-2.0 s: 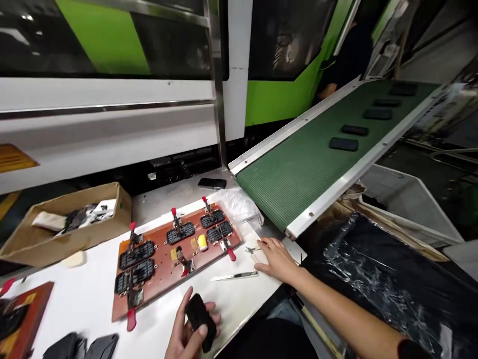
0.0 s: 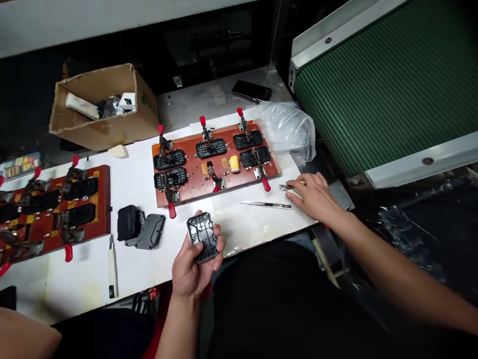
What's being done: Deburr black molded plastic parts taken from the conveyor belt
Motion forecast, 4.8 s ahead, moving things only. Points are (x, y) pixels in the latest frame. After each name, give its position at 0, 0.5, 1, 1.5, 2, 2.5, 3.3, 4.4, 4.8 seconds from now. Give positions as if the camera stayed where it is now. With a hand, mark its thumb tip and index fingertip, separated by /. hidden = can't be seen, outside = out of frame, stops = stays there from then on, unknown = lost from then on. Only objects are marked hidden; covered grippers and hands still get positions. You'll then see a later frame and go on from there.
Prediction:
black molded plastic cover: (202, 236) (7, 177) (113, 153) (211, 235) (219, 235) (236, 241) (224, 234) (225, 244) (190, 256)
slim metal craft knife: (269, 204) (249, 214) (272, 225) (202, 269) (209, 256) (246, 222) (224, 256) (245, 213) (237, 214)
left hand: (202, 242)/(197, 212) (69, 162)/outside (129, 156)/(110, 132) (219, 249)/(210, 215) (229, 249)/(220, 215) (245, 256)/(237, 218) (235, 247)/(225, 215) (240, 256)/(228, 224) (168, 231)/(206, 235)
right hand: (288, 193)/(288, 183) (260, 219)/(247, 216) (275, 226)/(260, 217) (243, 252)/(221, 245) (243, 243)/(226, 234) (242, 219)/(255, 224) (255, 241)/(234, 230) (260, 212)/(249, 201) (257, 221)/(250, 209)

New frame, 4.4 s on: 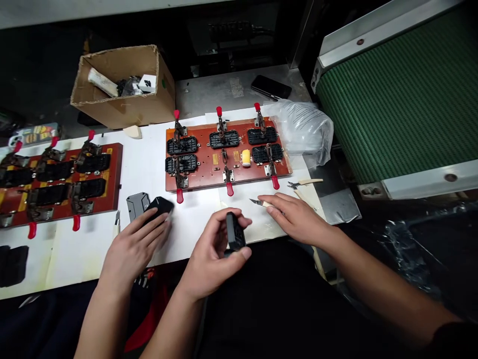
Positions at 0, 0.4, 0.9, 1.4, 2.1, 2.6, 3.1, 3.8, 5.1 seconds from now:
black molded plastic cover: (235, 232) (199, 240) (204, 235) (188, 257) (211, 225) (234, 217) stops
slim metal craft knife: (262, 203) (252, 204) (247, 215) stops
small yellow tool: (246, 158) (246, 158) (246, 158) (246, 158) (242, 157) (252, 209) (242, 214) (238, 201) (250, 224)
left hand: (249, 247)/(239, 214) (180, 212)/(216, 222) (188, 224)/(204, 221) (180, 260)/(186, 241) (202, 225)/(192, 211) (242, 229)/(228, 206) stops
right hand: (269, 208)/(259, 197) (264, 217)/(258, 205) (255, 224)/(249, 214) (250, 226)/(243, 217) (240, 161)/(245, 151) (247, 217)/(249, 200) (240, 213)/(235, 209) (238, 207)/(236, 205) (249, 224)/(240, 222)

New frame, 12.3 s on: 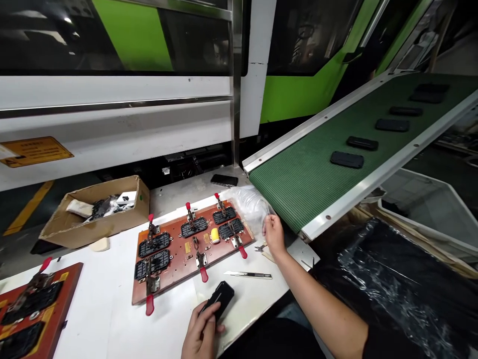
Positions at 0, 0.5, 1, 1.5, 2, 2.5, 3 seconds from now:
black molded plastic cover: hidden (227, 292) (228, 288) (222, 301) (194, 318) (193, 351) (206, 332)
small clear plastic bag: (263, 212) (253, 234) (240, 302) (228, 309) (230, 294) (208, 329) (209, 324)
right hand: (268, 216)/(267, 220) (255, 247)/(248, 245) (237, 302)/(238, 300) (229, 314)/(232, 315) (240, 280)/(240, 280) (220, 328)/(207, 328) (218, 335)/(205, 334)

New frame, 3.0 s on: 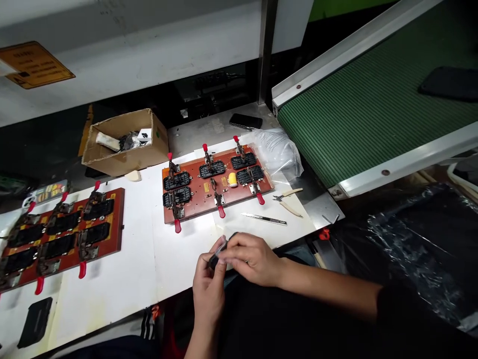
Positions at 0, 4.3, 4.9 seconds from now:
black molded plastic cover: (450, 84) (401, 74) (185, 228)
right hand: (229, 260)/(218, 257) (411, 45)/(393, 69) (211, 224)/(222, 223)

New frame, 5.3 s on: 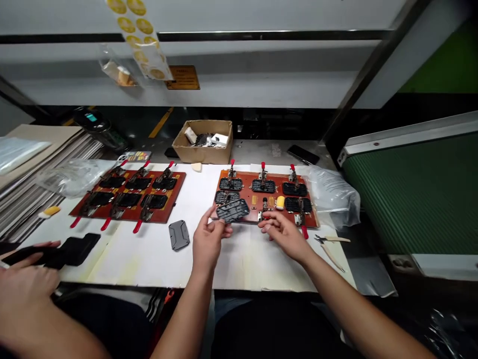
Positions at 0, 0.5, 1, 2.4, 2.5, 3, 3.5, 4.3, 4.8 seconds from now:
slim metal craft knife: (306, 253) (306, 253) (306, 253) (306, 253) (306, 253) (306, 253) (294, 242) (306, 250) (261, 261)
black molded plastic cover: (232, 209) (263, 197) stops
black molded plastic cover: (297, 204) (297, 204) (297, 204) (297, 204) (297, 204) (291, 195) (270, 252) (269, 262) (247, 265)
left hand: (225, 217)/(215, 207) (256, 197)/(254, 189) (257, 199)/(253, 191) (267, 228)/(260, 224) (263, 228)/(258, 224) (261, 227)/(256, 222) (281, 253)/(266, 228) (272, 268)/(260, 231) (249, 270)/(242, 236)
right hand: (264, 226)/(263, 216) (264, 236)/(261, 218) (265, 226)/(264, 227) (304, 178)/(311, 179) (298, 188)/(300, 186) (294, 190)/(292, 188) (313, 250)/(312, 238) (328, 264)/(315, 243) (272, 283)/(262, 272)

